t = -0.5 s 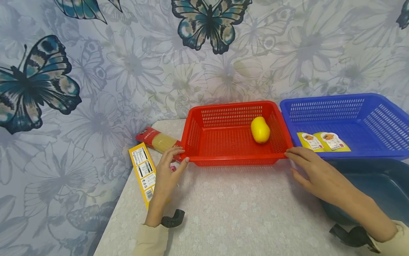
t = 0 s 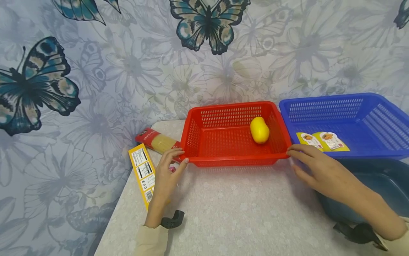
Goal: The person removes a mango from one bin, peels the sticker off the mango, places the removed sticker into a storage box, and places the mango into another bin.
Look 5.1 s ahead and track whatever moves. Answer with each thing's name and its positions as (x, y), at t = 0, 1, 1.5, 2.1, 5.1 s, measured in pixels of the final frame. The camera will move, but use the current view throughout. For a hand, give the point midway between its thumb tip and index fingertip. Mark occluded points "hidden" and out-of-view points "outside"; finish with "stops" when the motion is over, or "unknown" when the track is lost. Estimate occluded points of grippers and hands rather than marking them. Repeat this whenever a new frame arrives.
left hand: (181, 155) (182, 155) (182, 155) (182, 155) (240, 148)
right hand: (284, 162) (325, 152) (344, 148) (370, 141) unknown

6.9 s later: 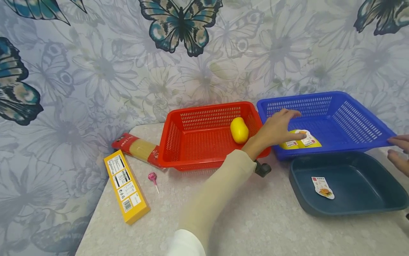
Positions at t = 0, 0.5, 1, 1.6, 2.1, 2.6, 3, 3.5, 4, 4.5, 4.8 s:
yellow mango: (307, 141) (307, 141) (307, 141) (312, 139) (316, 138) (320, 139) (322, 132) (321, 127) (316, 131) (310, 148) (296, 157)
white fruit sticker: (307, 138) (307, 138) (307, 138) (310, 137) (317, 134) (320, 138) (322, 129) (322, 123) (316, 125) (310, 142) (295, 151)
left hand: (298, 125) (301, 132) (302, 134) (301, 137) (304, 135) (304, 138) (305, 133) (303, 128) (296, 132) (289, 147) (275, 156)

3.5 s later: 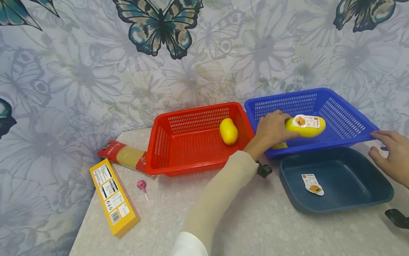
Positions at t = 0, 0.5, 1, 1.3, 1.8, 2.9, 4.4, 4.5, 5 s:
yellow mango: (305, 127) (299, 130) (295, 148) (281, 158) (263, 176) (242, 209) stops
white fruit sticker: (307, 122) (299, 124) (294, 142) (280, 151) (263, 170) (242, 203) (243, 200) stops
left hand: (290, 127) (283, 131) (277, 147) (263, 157) (247, 174) (228, 203) (235, 201) (235, 200) (237, 203)

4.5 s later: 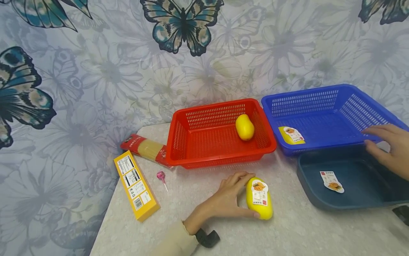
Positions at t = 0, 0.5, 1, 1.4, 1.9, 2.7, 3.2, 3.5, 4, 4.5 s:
white fruit sticker: (259, 193) (261, 194) (260, 195) (259, 196) (261, 189) (303, 161) (340, 156) (353, 157) (381, 168) (340, 158)
right hand: (359, 133) (285, 169) (261, 180) (260, 188) (264, 184) (308, 159) (342, 147) (356, 148) (368, 151) (370, 144)

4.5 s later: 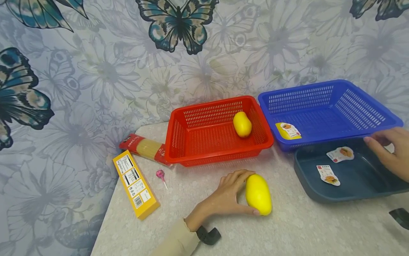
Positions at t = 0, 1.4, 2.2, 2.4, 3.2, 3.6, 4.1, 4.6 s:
yellow mango: (258, 195) (256, 196) (256, 197) (255, 196) (248, 189) (233, 164) (221, 139) (215, 117)
left hand: (251, 191) (251, 192) (251, 193) (251, 193) (244, 186) (230, 161) (219, 136) (214, 114)
right hand: (364, 137) (291, 144) (268, 146) (265, 148) (264, 151) stops

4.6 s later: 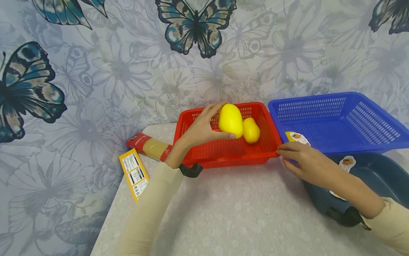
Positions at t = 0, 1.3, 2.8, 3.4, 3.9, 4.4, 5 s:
yellow mango: (231, 122) (233, 130) (230, 133) stops
left hand: (226, 118) (229, 127) (225, 121) (207, 125) (185, 142) (174, 152) (175, 156)

